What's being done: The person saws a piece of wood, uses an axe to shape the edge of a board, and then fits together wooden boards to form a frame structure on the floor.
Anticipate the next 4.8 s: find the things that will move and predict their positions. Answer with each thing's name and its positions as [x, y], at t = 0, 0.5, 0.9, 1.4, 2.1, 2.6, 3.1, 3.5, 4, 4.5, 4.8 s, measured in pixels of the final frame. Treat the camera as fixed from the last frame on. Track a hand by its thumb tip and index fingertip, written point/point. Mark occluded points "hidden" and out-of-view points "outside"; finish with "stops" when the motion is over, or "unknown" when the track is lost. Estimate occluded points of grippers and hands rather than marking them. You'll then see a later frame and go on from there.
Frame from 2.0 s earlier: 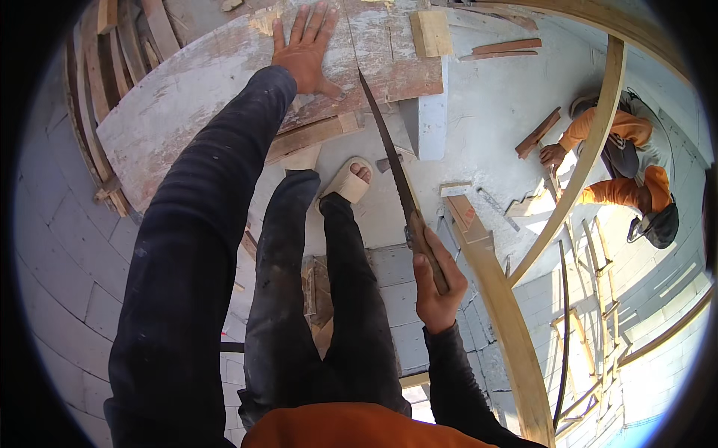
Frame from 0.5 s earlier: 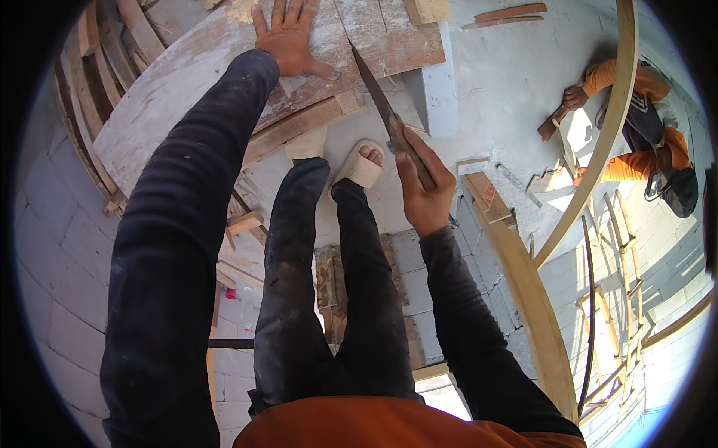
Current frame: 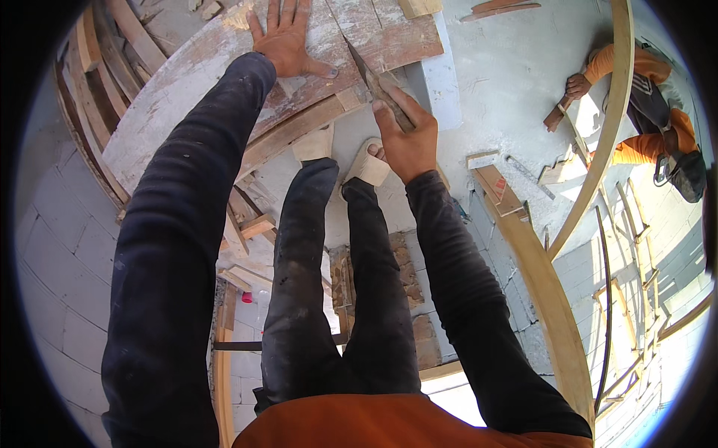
hand saw: [375, 85] [371, 101] [484, 227] [505, 104] [482, 98] [580, 124] stops
small plywood piece with wood block: [390, 25] [390, 25] [390, 25] [390, 25] outside [444, 116] [423, 123] [415, 129] [407, 130] [423, 129] [405, 127]
left hand: [323, 76]/outside [320, 66]/outside [300, 76]/outside [310, 31]/outside outside [277, 20]/[311, 12] [328, 69]/[374, 76] [385, 102]/[384, 65] [376, 103]/[377, 76] [376, 136]/[389, 104] [379, 118]/[382, 86]
right hand: [379, 121]/[383, 100] [374, 117]/[377, 99] [494, 320]/[504, 295] [472, 143]/[493, 122] [453, 122]/[478, 113] [474, 57]/[460, 34] [462, 126]/[464, 94] [463, 143]/[465, 112] [456, 140]/[456, 110] [453, 152]/[457, 126] [457, 136]/[463, 107]

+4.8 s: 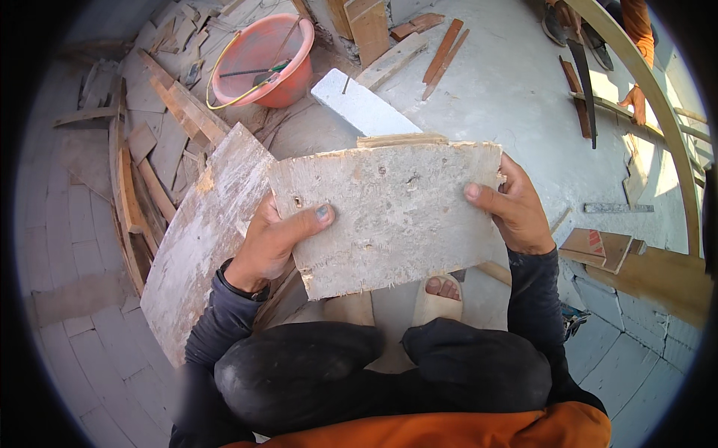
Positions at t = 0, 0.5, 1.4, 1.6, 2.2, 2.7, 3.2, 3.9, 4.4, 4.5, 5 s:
small plywood piece with wood block: [387, 217] [391, 222] [416, 148] [457, 113] [469, 124] [468, 125] [472, 117] [491, 108] [503, 130] [499, 144] [507, 151]
left hand: [326, 213]/[331, 180] [326, 208]/[333, 178] [363, 119]/[371, 110] [420, 86]/[423, 85] [455, 115]/[452, 104] [460, 116]/[457, 103] [456, 111]/[455, 99] [459, 106]/[464, 98] [438, 147]/[479, 109] [432, 153]/[483, 123] [441, 175]/[473, 148]
right hand: [465, 187]/[461, 153] [461, 188]/[457, 153] [534, 155]/[503, 148] [553, 168]/[533, 160] [479, 125]/[480, 103] [477, 127]/[479, 104] [480, 118]/[483, 89] [548, 133]/[576, 123] [562, 157]/[562, 141] [562, 156]/[561, 138] [562, 156]/[587, 130]

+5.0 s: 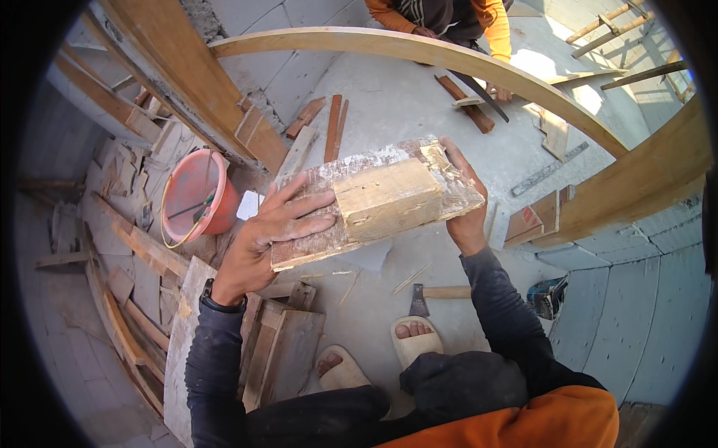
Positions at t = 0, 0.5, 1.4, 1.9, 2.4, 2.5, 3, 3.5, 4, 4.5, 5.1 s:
small plywood piece with wood block: [376, 204] [367, 206] [340, 202] [336, 201] [322, 187] [328, 182] [335, 194] [327, 252] [491, 340] [503, 353] [503, 353]
left hand: [312, 253]/[330, 223] [327, 268]/[342, 238] [292, 225]/[298, 197] [282, 225]/[289, 198] [273, 216]/[276, 197] [274, 216]/[279, 196] [292, 227]/[293, 195] [271, 248]/[278, 222] [330, 246]/[339, 214] [248, 206]/[256, 182] [188, 370]/[171, 350]
right hand: [432, 177]/[446, 140] [421, 181]/[444, 136] [424, 171]/[425, 171] [421, 176]/[418, 170] [402, 187]/[428, 151] [401, 195]/[433, 151] [373, 205]/[393, 168] [376, 263]/[378, 210] [502, 361]/[521, 334] [527, 333]/[542, 311] [472, 311]/[485, 303]

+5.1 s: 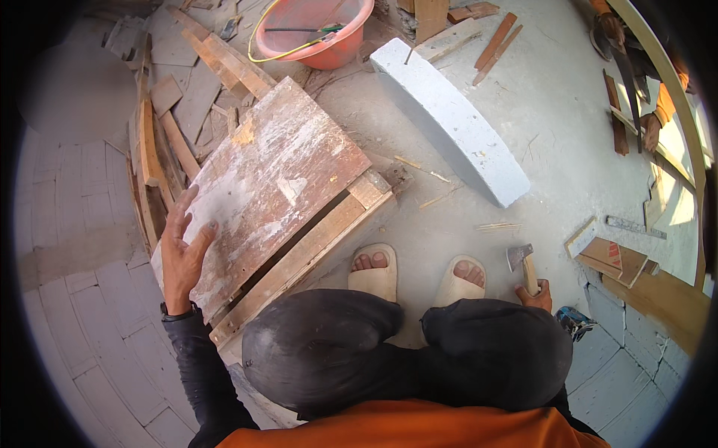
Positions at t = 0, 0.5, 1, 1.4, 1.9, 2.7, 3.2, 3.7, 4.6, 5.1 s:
large worn plywood board: [264, 196] [264, 196] [248, 196] [219, 194] [150, 259] [150, 413] [136, 422] [71, 287] [55, 148] [74, 175]
axe with wooden handle: [528, 272] [578, 341] [577, 337] [592, 328] hidden hidden hidden hidden hidden hidden
blue and black nail container: [574, 324] [572, 315] [571, 318] [564, 308] [656, 287] [682, 257] [680, 147] outside outside outside
left hand: [209, 223]/[196, 193] [196, 172]/[194, 165] [202, 183]/[192, 189] [177, 214]/[163, 221] [121, 295]/[128, 290] [141, 440]/[146, 432] outside/[144, 446] [62, 316]/[74, 320] [34, 196]/[38, 197] [51, 181]/[55, 188]
right hand: [518, 288]/[530, 288] [560, 335]/[574, 340] [565, 331]/[574, 333] [565, 335]/[569, 338] [662, 339]/[668, 327] unknown

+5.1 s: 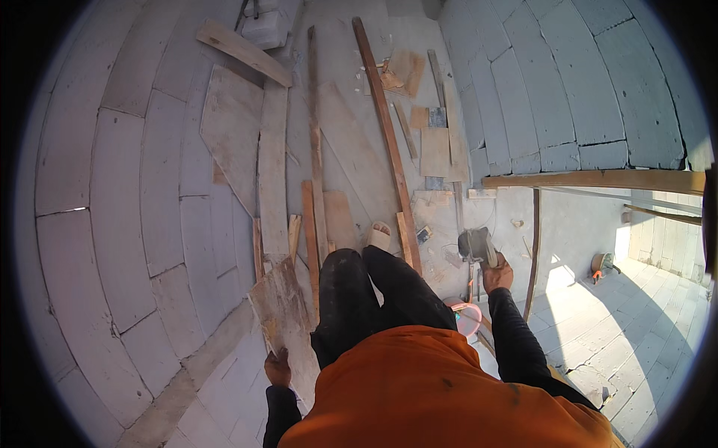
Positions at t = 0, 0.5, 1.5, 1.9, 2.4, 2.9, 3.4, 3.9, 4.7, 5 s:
large worn plywood board: [283, 319] [287, 182] [320, 15] outside outside outside outside [313, 7] [300, 22] [339, 20]
axe with wooden handle: [490, 253] [486, 128] outside outside outside outside outside outside outside outside
blue and black nail container: [473, 244] [464, 113] outside outside outside outside outside stops
left hand: [283, 349]/[280, 348] [284, 217]/[281, 221] [322, 16]/[315, 25] outside/[377, 3] outside outside outside outside/[338, 5] [310, 18]/[304, 29] [314, 19]/[316, 18]
right hand: [482, 261]/[490, 256] [477, 129]/[483, 126] outside outside outside outside outside outside outside outside

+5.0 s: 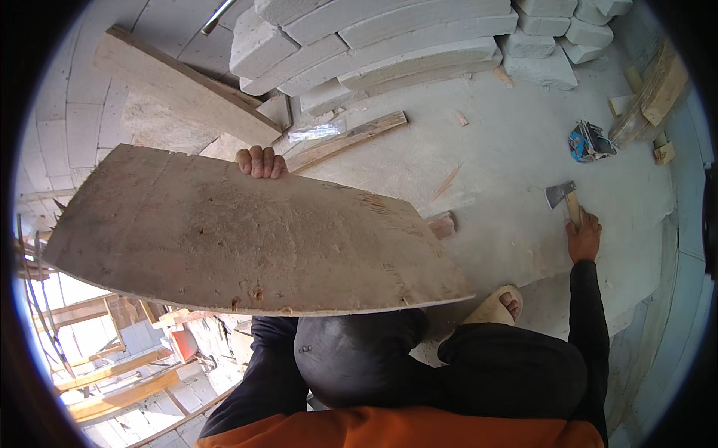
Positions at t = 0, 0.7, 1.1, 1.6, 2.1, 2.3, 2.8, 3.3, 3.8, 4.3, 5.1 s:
large worn plywood board: [252, 235] [383, 161] [520, 203] [484, 216] [441, 204] [432, 203] [430, 203] [438, 225] [434, 222] [438, 217] [412, 196]
axe with wooden handle: [573, 209] [574, 231] stops
long reddish wooden beam: [179, 317] [179, 317] [300, 287] [372, 298] [431, 279] [422, 273] [368, 303] [338, 308] [348, 302] [364, 320] hidden
left hand: [236, 170]/[243, 172] [351, 155]/[364, 156] [422, 252]/[422, 217] [421, 296]/[416, 258] [444, 306]/[430, 274] [446, 305]/[439, 272] [456, 299]/[442, 269] [458, 306]/[455, 284] [441, 306]/[446, 280] [452, 299]/[438, 285] [453, 319]/[444, 308]
right hand: [568, 220]/[581, 202] [495, 284]/[493, 235] [556, 291]/[562, 261] [501, 260]/[505, 227] [448, 255]/[458, 214] [431, 254]/[444, 210] [416, 247]/[433, 201] [475, 238]/[485, 227] [486, 219]/[494, 213] [464, 315]/[449, 313] [457, 321]/[444, 320]

